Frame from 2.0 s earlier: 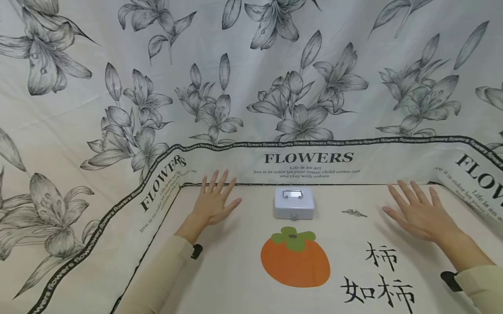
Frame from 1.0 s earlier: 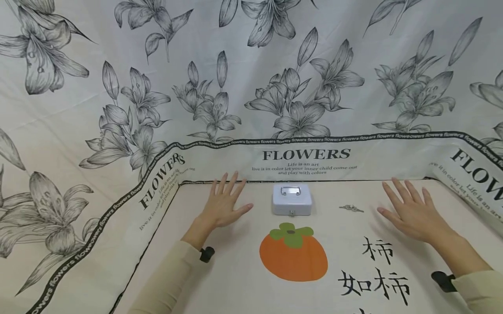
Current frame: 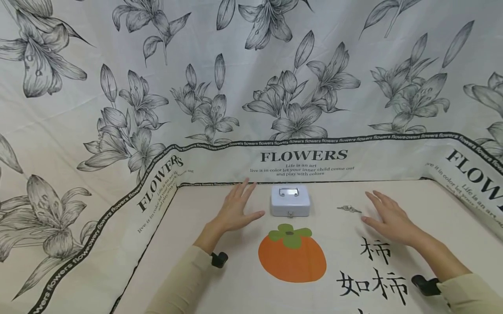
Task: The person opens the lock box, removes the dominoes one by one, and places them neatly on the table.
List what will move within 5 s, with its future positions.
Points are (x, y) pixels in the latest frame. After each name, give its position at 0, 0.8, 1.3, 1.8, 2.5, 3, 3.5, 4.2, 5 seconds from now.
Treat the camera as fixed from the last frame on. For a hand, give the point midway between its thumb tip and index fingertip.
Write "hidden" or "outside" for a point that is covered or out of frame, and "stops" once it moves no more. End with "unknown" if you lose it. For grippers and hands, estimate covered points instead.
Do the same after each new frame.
left hand: (268, 196) (274, 198) (278, 198) (279, 200) (282, 201) (283, 201) stops
right hand: (370, 203) (364, 206) (361, 205) (358, 206) stops

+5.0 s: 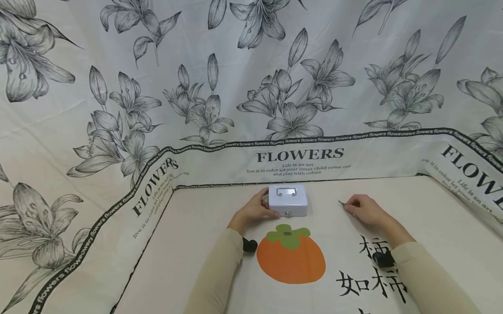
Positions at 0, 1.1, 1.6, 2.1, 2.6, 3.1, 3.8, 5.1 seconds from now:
small silver keys on a ring: (343, 204) (328, 208) (319, 210) (310, 215) (305, 219) (299, 218) (294, 215) (291, 214)
right hand: (353, 207) (337, 210) (327, 214) (318, 218) (313, 221) (306, 220) (302, 219) (299, 218)

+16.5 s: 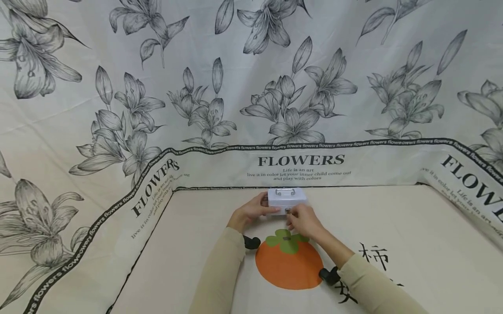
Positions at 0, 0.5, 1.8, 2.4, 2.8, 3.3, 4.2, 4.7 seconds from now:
right hand: (295, 219) (293, 219) (291, 215) (293, 219) (299, 219) (309, 214) (314, 203) (308, 203)

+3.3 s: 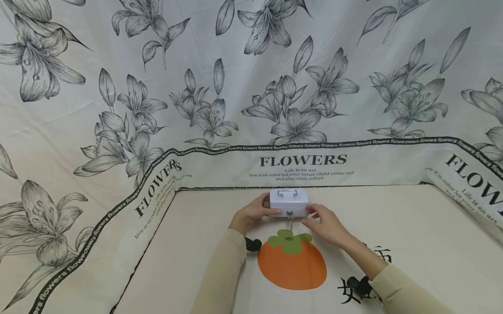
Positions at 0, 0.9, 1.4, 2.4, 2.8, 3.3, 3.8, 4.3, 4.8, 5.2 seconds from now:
right hand: (311, 214) (316, 203) (310, 203) (308, 202) (307, 200) (307, 197) (309, 191) (307, 185) (310, 183) (312, 186)

